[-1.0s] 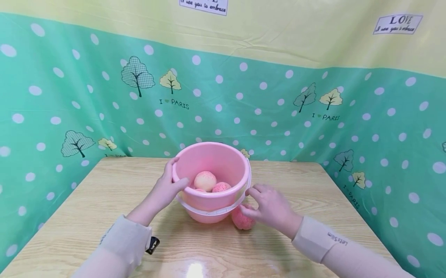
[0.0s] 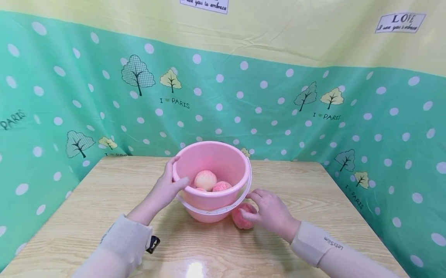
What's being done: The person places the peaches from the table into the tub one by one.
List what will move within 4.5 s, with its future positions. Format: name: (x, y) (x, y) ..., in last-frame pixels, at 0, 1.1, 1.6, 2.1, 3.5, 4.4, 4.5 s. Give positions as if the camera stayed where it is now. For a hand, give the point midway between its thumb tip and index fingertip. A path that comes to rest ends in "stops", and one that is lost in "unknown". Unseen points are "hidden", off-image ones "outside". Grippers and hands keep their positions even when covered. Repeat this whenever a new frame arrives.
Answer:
right hand: (241, 207) (236, 208) (235, 208) (232, 209) stops

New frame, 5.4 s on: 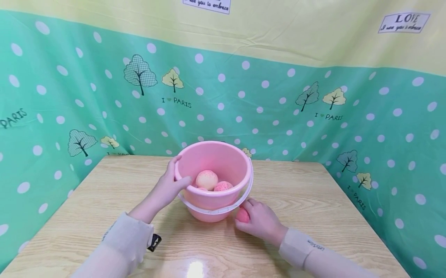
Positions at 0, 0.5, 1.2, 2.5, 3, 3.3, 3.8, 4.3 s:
right hand: (235, 214) (238, 219) (238, 222) (239, 222) (237, 220) (237, 219) (236, 218) (235, 212)

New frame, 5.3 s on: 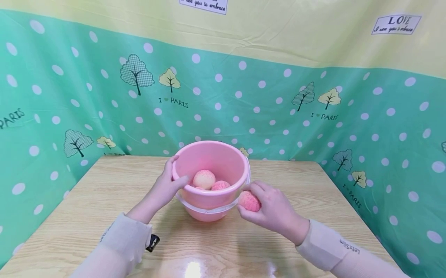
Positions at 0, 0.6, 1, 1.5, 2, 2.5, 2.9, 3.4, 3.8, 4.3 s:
pink peach: (249, 202) (251, 197) (252, 194) (254, 188) (255, 183) (255, 179) (253, 175) (249, 172) (248, 169) (243, 166)
right hand: (239, 201) (241, 195) (242, 192) (243, 186) (244, 181) (244, 177) (243, 173) (240, 169) (239, 167) (234, 164)

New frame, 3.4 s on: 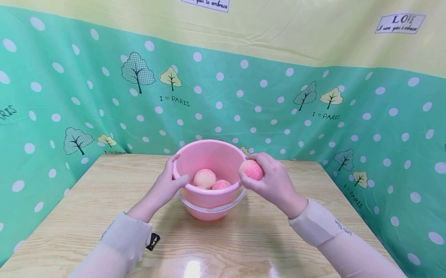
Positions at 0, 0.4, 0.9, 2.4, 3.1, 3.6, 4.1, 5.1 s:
pink peach: (251, 171) (249, 169) (244, 166) (226, 164) (218, 164) (215, 161) (212, 160) (216, 186)
right hand: (241, 169) (241, 167) (235, 163) (216, 163) (210, 164) (207, 162) stops

